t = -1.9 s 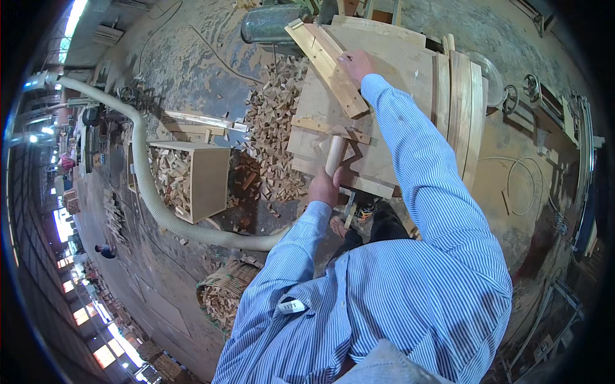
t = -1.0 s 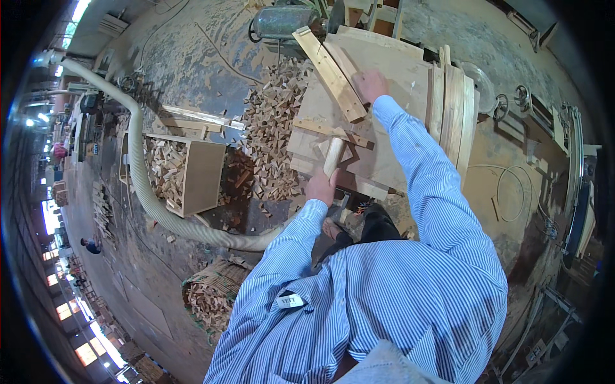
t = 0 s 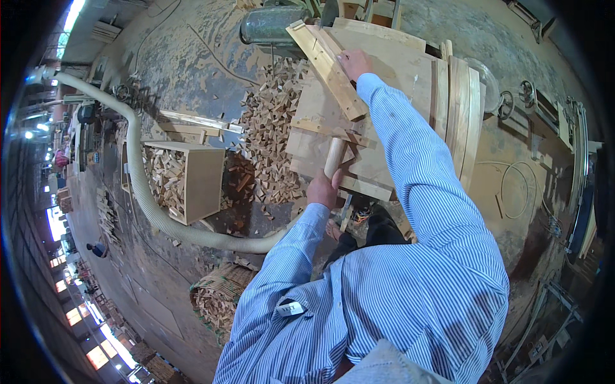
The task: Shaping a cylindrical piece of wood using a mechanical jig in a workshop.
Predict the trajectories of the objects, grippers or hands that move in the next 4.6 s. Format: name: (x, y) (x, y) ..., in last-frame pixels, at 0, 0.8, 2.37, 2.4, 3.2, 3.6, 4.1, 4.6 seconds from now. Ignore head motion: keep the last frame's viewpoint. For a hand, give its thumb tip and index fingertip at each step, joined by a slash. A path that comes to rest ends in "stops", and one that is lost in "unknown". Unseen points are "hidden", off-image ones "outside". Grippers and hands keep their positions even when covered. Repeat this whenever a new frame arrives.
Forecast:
cylindrical wooden jig handle: (334, 157) (332, 163) (331, 155) (332, 156) (331, 177) (333, 158) (335, 151) (330, 175)
curved wooden strip: (334, 51) (342, 64) (346, 50) (347, 50) (324, 56) (326, 42) (342, 40) (329, 66)
left hand: (340, 172)/(325, 177) (336, 176)/(321, 181) (338, 167)/(324, 171) (336, 169)/(322, 174) (335, 191)/(322, 196) (339, 172)/(325, 178) (340, 165)/(326, 171) (334, 189)/(320, 194)
right hand: (337, 56)/(340, 57) (353, 69)/(356, 66) (349, 55)/(355, 51) (348, 58)/(355, 53) (330, 61)/(332, 61) (333, 45)/(332, 47) (341, 46)/(347, 44) (333, 72)/(341, 73)

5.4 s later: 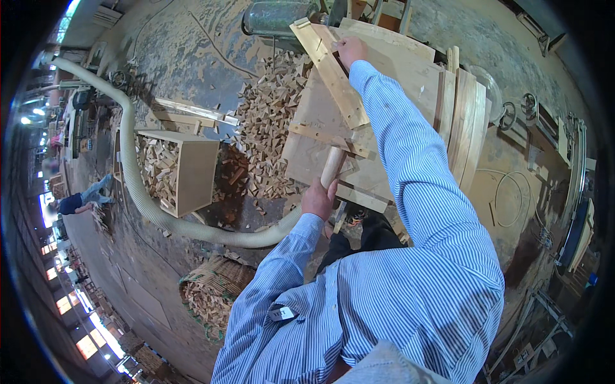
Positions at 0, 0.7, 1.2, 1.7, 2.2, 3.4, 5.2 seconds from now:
cylindrical wooden jig handle: (332, 167) (331, 157) (330, 177) (329, 184) (330, 171) (336, 164) (336, 179)
curved wooden strip: (330, 40) (349, 32) (335, 57) (324, 48) (325, 38) (347, 68) hidden
left hand: (335, 182)/(321, 188) (336, 173)/(320, 177) (332, 195)/(318, 198) (331, 202)/(317, 206) (333, 185)/(319, 190) (341, 183)/(327, 183) (283, 255)/(281, 254)
right hand: (332, 43)/(338, 47) (345, 38)/(350, 37) (339, 62)/(345, 62) (327, 49)/(331, 53) (328, 38)/(331, 41) (353, 72)/(359, 70) (281, 234)/(293, 222)

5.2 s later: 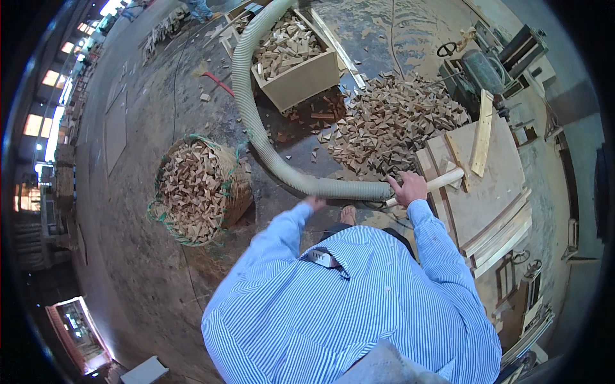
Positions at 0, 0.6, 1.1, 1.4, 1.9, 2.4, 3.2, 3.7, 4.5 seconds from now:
cylindrical wooden jig handle: (432, 185) (420, 174) (404, 176) (411, 175) (410, 176) (407, 187) (410, 191) (426, 180) (449, 165)
curved wooden strip: (496, 220) (496, 220) (496, 220) (489, 216) (483, 201) (466, 175) (462, 162) (472, 157) (486, 139)
left hand: (326, 200)/(320, 199) (315, 194)/(311, 192) (365, 171)/(362, 171) (402, 188)/(393, 186) (395, 190)/(383, 190) (401, 199)/(389, 194) (416, 199)/(400, 192) unknown
right hand: (390, 178)/(402, 180) (388, 179)/(398, 174) (474, 236)/(485, 239) (470, 234)/(483, 234) (464, 227)/(480, 222) (467, 196)/(475, 196) (470, 166)/(474, 164) (481, 160)/(482, 159) (498, 148)/(498, 148)

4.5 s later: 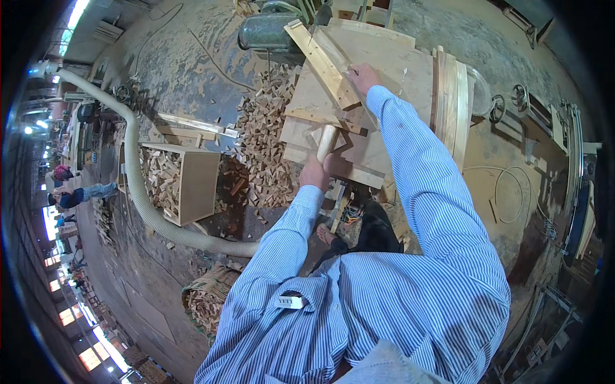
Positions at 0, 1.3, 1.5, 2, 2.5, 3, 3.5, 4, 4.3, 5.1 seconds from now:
cylindrical wooden jig handle: (326, 145) (324, 178) (323, 170) (328, 147) (321, 164) (323, 179) (324, 165) (326, 149) (322, 161) (324, 173)
curved wooden strip: (343, 65) (337, 82) (333, 75) (337, 55) (341, 73) (329, 76) (329, 64) (335, 53) (341, 75) (330, 71)
left hand: (330, 155)/(317, 163) (324, 191)/(312, 197) (324, 184)/(312, 190) (331, 156)/(318, 165) (323, 176)/(310, 183) (323, 194)/(310, 199) (326, 176)/(313, 182) (330, 159)/(316, 166) (325, 173)/(312, 179) (324, 186)/(312, 191)
right hand: (348, 72)/(350, 70) (331, 85)/(334, 85) (329, 79)/(331, 79) (336, 58)/(337, 58) (339, 75)/(344, 70) (326, 80)/(330, 78) (328, 65)/(331, 64) (334, 57)/(338, 54) (341, 70)/(346, 68) (325, 73)/(329, 72)

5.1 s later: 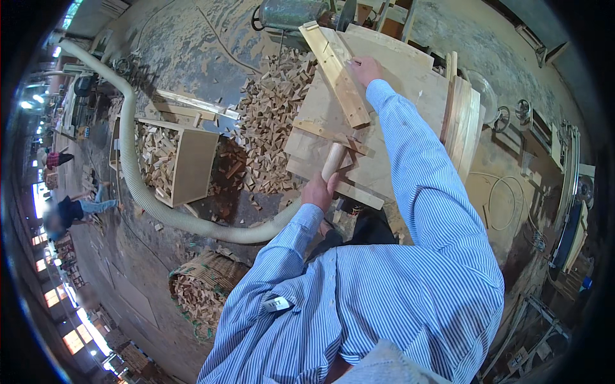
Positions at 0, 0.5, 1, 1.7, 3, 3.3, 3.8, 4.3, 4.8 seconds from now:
cylindrical wooden jig handle: (333, 162) (338, 140) (333, 153) (333, 166) (330, 160) (329, 171) (332, 158) (339, 139) (333, 157)
curved wooden strip: (348, 61) (351, 43) (358, 51) (345, 60) (349, 66) (341, 64) (343, 51) (348, 38) (354, 63)
left hand: (336, 176)/(322, 180) (342, 152)/(326, 158) (336, 165)/(321, 170) (335, 179)/(320, 185) (335, 171)/(321, 176) (332, 184)/(318, 188) (336, 170)/(321, 176) (343, 150)/(328, 157) (336, 169)/(322, 175)
right hand: (346, 62)/(349, 62) (351, 45)/(354, 46) (356, 59)/(361, 57) (344, 63)/(348, 64) (356, 67)/(360, 64) (342, 66)/(345, 67) (343, 52)/(346, 53) (349, 41)/(351, 41) (359, 63)/(362, 63)

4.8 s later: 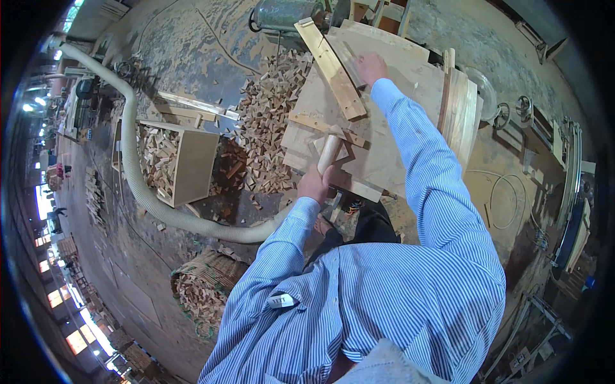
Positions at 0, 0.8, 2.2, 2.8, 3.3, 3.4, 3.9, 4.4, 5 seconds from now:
cylindrical wooden jig handle: (328, 155) (327, 160) (326, 167) (331, 147) (330, 140) (335, 141) (325, 167) (326, 164) (333, 136)
curved wooden strip: (347, 60) (334, 49) (332, 53) (336, 37) (346, 33) (354, 33) (333, 52) (327, 43) (337, 27)
left hand: (331, 167)/(317, 172) (330, 172)/(316, 178) (328, 179)/(314, 183) (335, 159)/(320, 165) (334, 153)/(319, 159) (338, 154)/(323, 160) (328, 181)/(314, 186) (328, 176)/(314, 183) (337, 150)/(323, 158)
right hand: (352, 60)/(356, 60) (335, 51)/(339, 51) (334, 56)/(338, 57) (339, 39)/(340, 41) (344, 37)/(350, 38) (352, 38)/(359, 37) (334, 55)/(337, 56) (329, 43)/(333, 45) (339, 29)/(342, 30)

